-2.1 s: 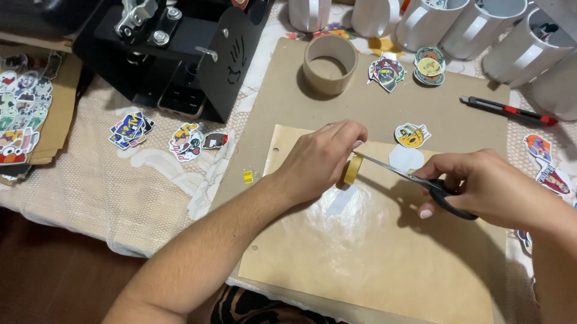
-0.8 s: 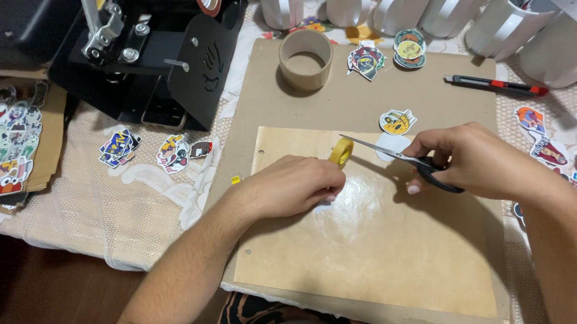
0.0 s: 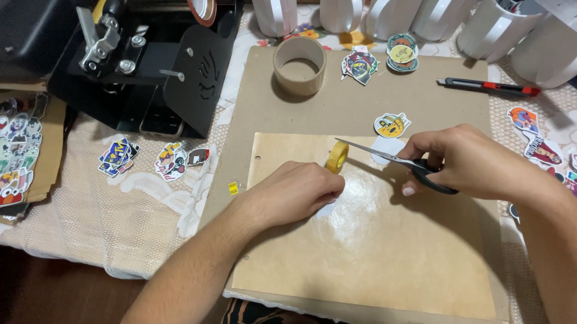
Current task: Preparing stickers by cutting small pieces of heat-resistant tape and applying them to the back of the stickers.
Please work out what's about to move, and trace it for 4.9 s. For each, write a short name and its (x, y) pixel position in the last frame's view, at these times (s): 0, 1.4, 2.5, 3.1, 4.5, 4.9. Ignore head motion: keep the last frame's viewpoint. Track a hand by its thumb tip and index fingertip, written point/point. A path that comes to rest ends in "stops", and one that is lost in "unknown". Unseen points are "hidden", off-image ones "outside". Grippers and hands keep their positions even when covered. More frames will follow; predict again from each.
small yellow tape roll: (337, 157) (337, 157) (331, 160) (309, 124) stops
black-handled scissors: (403, 162) (402, 163) (397, 152) (364, 145) (373, 159) (373, 159)
yellow cartoon sticker: (391, 125) (391, 125) (391, 125) (391, 125) (385, 123) (405, 120)
left hand: (329, 195)/(319, 199) (334, 193)/(321, 197) (340, 164)/(337, 148) (322, 135)/(311, 118) stops
right hand: (409, 190)/(402, 181) (406, 192)/(403, 181) (379, 180)/(388, 157) (363, 192)/(351, 168) (394, 136)/(399, 127) (414, 129)/(417, 119)

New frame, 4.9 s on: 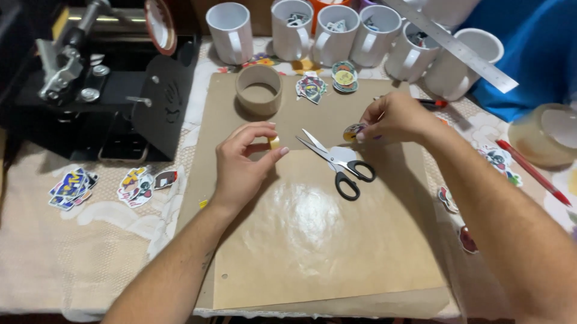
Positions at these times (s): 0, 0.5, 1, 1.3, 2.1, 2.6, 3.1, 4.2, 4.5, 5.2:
small yellow tape roll: (274, 142) (286, 147) (292, 156) (301, 163) (311, 171) (319, 174) (321, 180) (327, 187) (320, 181) (336, 179)
round white-backed sticker: (343, 157) (343, 157) (336, 160) (341, 150) (460, 163) stops
left hand: (287, 148)/(276, 135) (298, 158)/(287, 130) (305, 167)/(295, 140) (309, 177)/(305, 147) (316, 191)/(304, 172) (314, 183)/(323, 160) (313, 178)/(319, 169) (315, 187)/(324, 175) (311, 178)/(320, 163) (200, 185)/(193, 178)
right hand: (362, 140)/(363, 132) (378, 158)/(374, 147) (341, 170)/(345, 151) (342, 153)/(343, 142) (320, 177)/(324, 167) (331, 181)/(329, 175) (325, 190)/(333, 191) (328, 194)/(334, 193) (330, 199)/(332, 183) (331, 189)/(335, 170)

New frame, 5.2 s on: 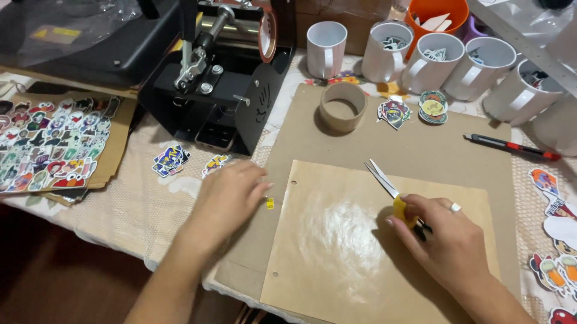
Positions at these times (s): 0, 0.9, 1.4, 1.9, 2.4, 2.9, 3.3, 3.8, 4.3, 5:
small yellow tape roll: (403, 211) (444, 200) (444, 200) (444, 200) (444, 200) (444, 200) (442, 201) (432, 206) (423, 231) (413, 233)
black-handled scissors: (396, 194) (396, 194) (396, 194) (396, 194) (396, 194) (400, 202) (407, 200) stops
jar-shaped sticker with white back: hidden (239, 170) (312, 200) (377, 247) stops
wide cartoon sticker with white back: hidden (217, 177) (228, 176) (366, 232) (346, 216) (339, 226) (349, 222) (374, 220) stops
small cartoon sticker with white back: (215, 164) (219, 167) (241, 173) (377, 232) (375, 216) stops
left hand: (269, 185)/(264, 177) (214, 197)/(221, 183) (223, 179)/(231, 168) (364, 230)/(365, 218) (352, 209)/(364, 202) (340, 228)/(342, 215) (350, 205)/(352, 202) (402, 221)/(407, 187) (395, 238)/(399, 216) (383, 220)/(384, 226)
right hand: (396, 220)/(404, 202) (248, 180)/(248, 162) (329, 204)/(329, 205) (390, 232)/(384, 224) (391, 227)/(386, 218) (406, 213)/(402, 202) (446, 229)/(449, 217) (420, 220)/(436, 211) (405, 240)/(425, 238) (395, 246)/(415, 240)

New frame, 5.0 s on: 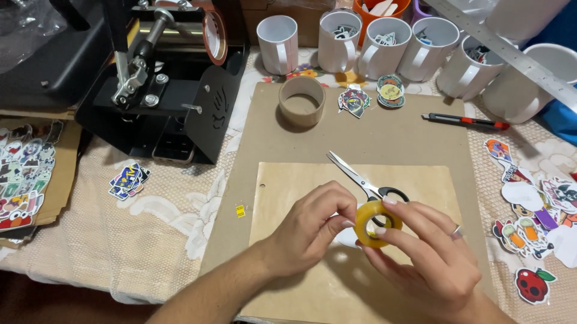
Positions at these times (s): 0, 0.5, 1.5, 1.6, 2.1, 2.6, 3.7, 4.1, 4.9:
small yellow tape roll: (378, 224) (387, 221) (379, 223) (381, 222) (378, 219) (352, 214) (329, 206) (325, 194) (324, 194)
black-handled scissors: (370, 189) (370, 189) (370, 189) (370, 189) (370, 189) (370, 189) (370, 189) (372, 193) (394, 215)
left hand: (347, 215)/(351, 220) (354, 223)/(363, 199) (346, 219)/(352, 221) (352, 222)/(353, 208) (355, 216)/(355, 215) (339, 200)/(346, 200) (330, 183)/(330, 184) (323, 176)/(326, 175) (325, 173)/(326, 175)
right hand: (365, 238)/(382, 229) (374, 238)/(393, 227) (370, 238)/(382, 230) (370, 237)/(385, 228) (363, 237)/(382, 228) (348, 235)/(355, 224) outside (392, 213)/(382, 190) (398, 248)/(395, 218)

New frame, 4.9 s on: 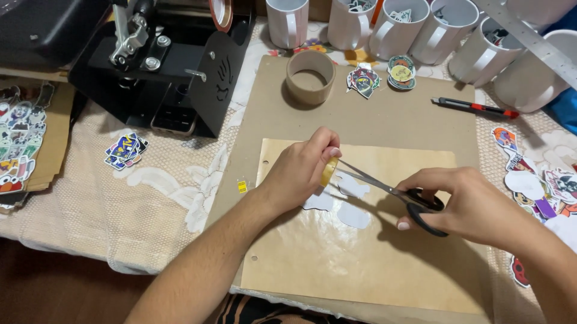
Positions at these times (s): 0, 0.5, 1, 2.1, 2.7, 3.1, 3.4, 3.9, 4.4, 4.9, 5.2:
small yellow tape roll: (329, 171) (328, 171) (332, 164) (330, 163) (332, 163) (328, 166) (324, 162) (333, 157) (332, 160) (336, 151) (350, 155)
black-handled scissors: (400, 194) (397, 186) (396, 184) (395, 183) (391, 181) (391, 171) (396, 154) (349, 154) (360, 146) (413, 187) (415, 185)
left hand: (333, 149)/(333, 152) (333, 151)/(333, 153) (324, 181)/(325, 183) (313, 200)/(303, 183) (336, 165)/(345, 151) (332, 168)/(335, 155) (324, 160)/(326, 156) (323, 142)/(324, 146) (338, 141)/(335, 143) (352, 135)/(346, 139) (363, 134)/(358, 137)
right hand: (400, 228)/(398, 199) (397, 216)/(392, 193) (407, 204)/(394, 190) (403, 200)/(388, 190) (409, 199)/(391, 187) (390, 192)/(389, 181) (388, 176)/(396, 156) (326, 185)/(348, 166) (325, 169)/(346, 164) (403, 225)/(415, 200) (404, 217)/(428, 202)

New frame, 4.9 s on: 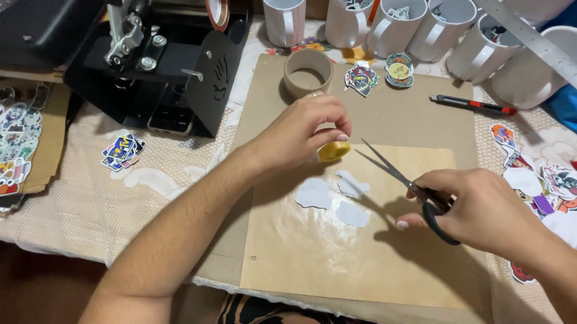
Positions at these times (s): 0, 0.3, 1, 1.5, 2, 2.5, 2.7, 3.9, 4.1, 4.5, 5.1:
small yellow tape roll: (334, 151) (347, 155) (350, 157) (359, 153) (357, 152) (360, 150) (360, 150) (366, 149) (362, 155) (353, 164) (370, 165)
black-handled scissors: (410, 186) (413, 184) (414, 178) (415, 173) (413, 175) (415, 174) (417, 173) (430, 178) (430, 183) (424, 187) (407, 171)
left hand: (349, 134)/(343, 139) (360, 134)/(355, 137) (366, 133)/(362, 136) (366, 225)/(364, 222) (353, 224)/(343, 198) (359, 220)/(343, 198) (356, 221)/(347, 200) (341, 202)/(338, 177) (356, 164)/(356, 140) (365, 159)/(367, 155) (374, 155)/(377, 152)
right hand: (401, 224)/(413, 199) (402, 216)/(426, 200) (404, 211)/(421, 190) (405, 201)/(424, 187) (405, 200)/(421, 190) (406, 196)/(429, 194) (407, 197)/(429, 191) (414, 209)/(433, 193) (421, 215)/(433, 195) (418, 213)/(439, 199) (366, 194)/(384, 149)

